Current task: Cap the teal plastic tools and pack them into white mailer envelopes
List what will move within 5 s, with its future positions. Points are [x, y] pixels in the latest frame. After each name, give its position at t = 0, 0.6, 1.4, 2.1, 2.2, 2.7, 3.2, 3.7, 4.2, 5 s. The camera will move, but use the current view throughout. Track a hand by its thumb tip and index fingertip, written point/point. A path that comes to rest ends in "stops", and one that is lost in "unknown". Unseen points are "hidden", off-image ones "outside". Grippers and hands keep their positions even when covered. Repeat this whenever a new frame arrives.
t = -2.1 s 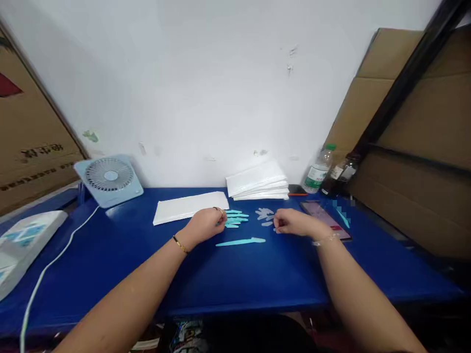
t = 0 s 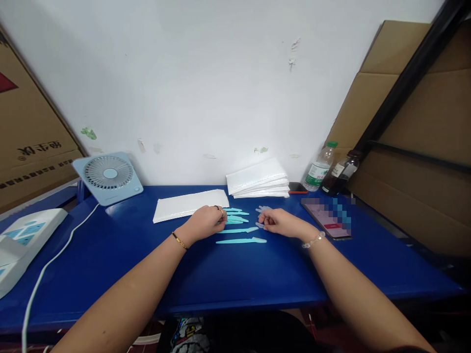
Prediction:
teal plastic tool: [230, 222] [233, 224] [230, 235] [230, 235] [230, 235] [230, 235] [230, 235] hidden hidden hidden
teal plastic tool: hidden hidden [228, 219] [231, 214] [231, 214] [231, 213] [234, 214] [235, 230] [235, 230] hidden
teal plastic tool: hidden hidden hidden hidden hidden hidden hidden [226, 219] [230, 219] [236, 228]
right hand: [264, 228]/[262, 226] [255, 225]/[255, 226] [272, 218]/[272, 219] [261, 211]/[260, 211] [261, 208]/[263, 210] [260, 211]/[263, 210] [257, 215]/[259, 213] [269, 213]/[267, 212] [256, 216]/[255, 218] [258, 214]/[255, 216]

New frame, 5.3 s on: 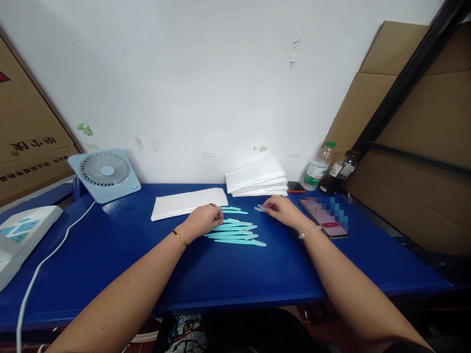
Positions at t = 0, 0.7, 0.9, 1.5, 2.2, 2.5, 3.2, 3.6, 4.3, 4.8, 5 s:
left hand: [222, 221]/[220, 223] [228, 217]/[227, 215] [228, 217]/[227, 216] [233, 221]/[231, 221] [222, 217]/[219, 220] [222, 219]/[222, 222] [224, 218]/[222, 220] [225, 217]/[224, 218] [221, 213]/[221, 211] stops
right hand: [268, 210]/[264, 208] [255, 209]/[255, 207] [252, 213]/[251, 211] [248, 219]/[247, 217] [268, 214]/[266, 213] [265, 218]/[258, 216] [257, 210]/[257, 208] [254, 208]/[254, 211] [263, 206]/[262, 204] [261, 208]/[257, 205] [259, 208]/[258, 206]

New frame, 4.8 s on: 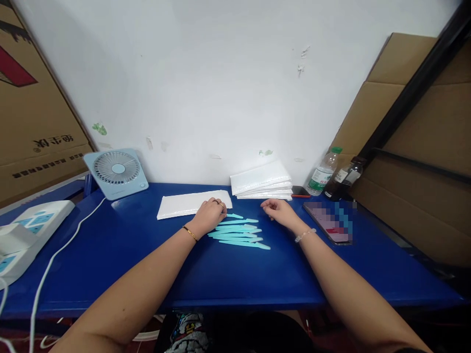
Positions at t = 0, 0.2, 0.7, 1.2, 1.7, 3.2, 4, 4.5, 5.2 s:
white bubble mailer envelope: [193, 203] [193, 203] [193, 203] [193, 203] [193, 203] [202, 205] [209, 240] [215, 226] [211, 223]
bunch of teal plastic tools: [239, 234] [239, 234] [239, 234] [239, 234] [242, 234] [254, 212] [264, 219] [264, 213] [257, 216]
left hand: [226, 214]/[224, 215] [229, 213]/[227, 215] [230, 211]/[229, 212] [240, 228]/[238, 220] [236, 239]/[237, 233] [206, 213]/[208, 197] [226, 252]/[235, 211] [225, 235]/[238, 205] [230, 234]/[238, 202]
right hand: [266, 210]/[261, 208] [263, 211]/[262, 209] [257, 213]/[254, 211] [252, 220]/[248, 218] [248, 238]/[244, 233] [263, 218]/[265, 221] [275, 223]/[277, 225] [277, 218]/[273, 219] [272, 219]/[267, 218]

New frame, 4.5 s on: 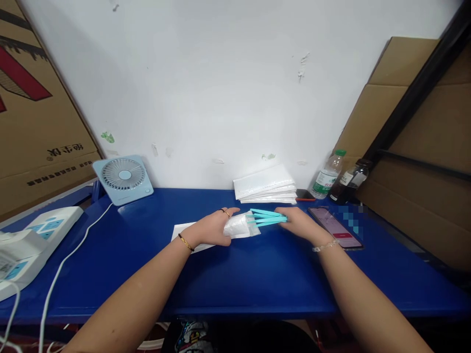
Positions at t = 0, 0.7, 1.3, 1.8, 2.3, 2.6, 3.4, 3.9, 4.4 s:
white bubble mailer envelope: [219, 231] [214, 228] [214, 226] [215, 227] [216, 200] [205, 202] [239, 217] [225, 206] [210, 203]
bunch of teal plastic tools: [268, 218] [261, 220] [263, 218] [256, 222] [235, 187] hidden hidden hidden hidden
left hand: [229, 240]/[241, 210] [234, 239]/[241, 206] [230, 235]/[243, 212] [235, 238]/[246, 216] [227, 205]/[222, 187] [212, 190]/[200, 170] [226, 225]/[237, 211] [205, 200]/[204, 195] [201, 205]/[193, 187]
right hand: [282, 222]/[278, 223] [277, 224]/[271, 222] [279, 222]/[275, 220] [262, 225]/[256, 220] [260, 197]/[263, 166] [250, 205]/[248, 186] [257, 210]/[255, 212] [253, 200]/[248, 203] [246, 216]/[243, 207]

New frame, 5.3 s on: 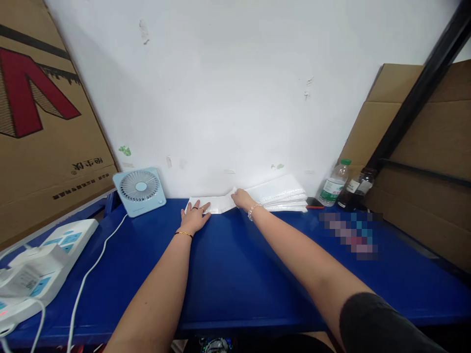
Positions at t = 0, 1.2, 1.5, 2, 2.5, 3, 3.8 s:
white bubble mailer envelope: [213, 204] [223, 203] [221, 202] [214, 201] [224, 202] stops
white bubble mailer envelope: hidden [281, 241] [281, 241] [281, 241] [281, 241] [281, 241] [281, 230]
left hand: [210, 213]/[209, 203] [212, 210]/[204, 200] [204, 206]/[193, 197] [199, 204]/[190, 197] [204, 209]/[200, 205] [216, 207]/[206, 197] [250, 241]/[259, 217]
right hand: [227, 193]/[229, 190] [307, 216]/[308, 210] [245, 201]/[246, 198] [234, 201]/[235, 203] [261, 199]/[258, 201] [294, 214]/[294, 208] [287, 224]/[289, 220]

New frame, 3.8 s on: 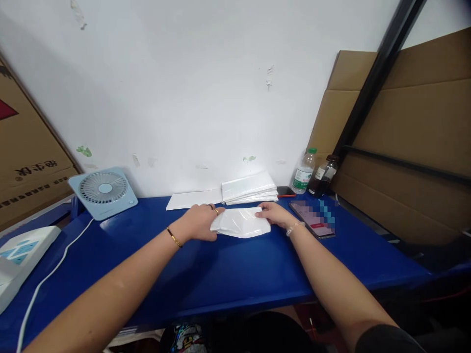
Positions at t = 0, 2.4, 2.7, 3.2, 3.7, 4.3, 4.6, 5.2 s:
white bubble mailer envelope: [241, 223] [172, 215] [191, 212] [182, 219] stops
bunch of teal plastic tools: hidden [229, 238] [235, 239] [243, 242] stops
teal plastic tool: hidden hidden hidden [222, 227] [236, 219] [231, 216] stops
left hand: [215, 235]/[226, 211] [127, 222]/[138, 197] [177, 231]/[181, 205] [213, 229]/[215, 227] [230, 216]/[229, 220] [225, 215]/[227, 215] [231, 227]/[230, 226] [225, 216]/[227, 217]
right hand: [254, 215]/[258, 211] [240, 240]/[231, 226] [243, 235]/[235, 224] [250, 229]/[249, 230] [248, 216]/[246, 220] [251, 216]/[250, 214] [245, 228]/[245, 227] [253, 217]/[254, 217]

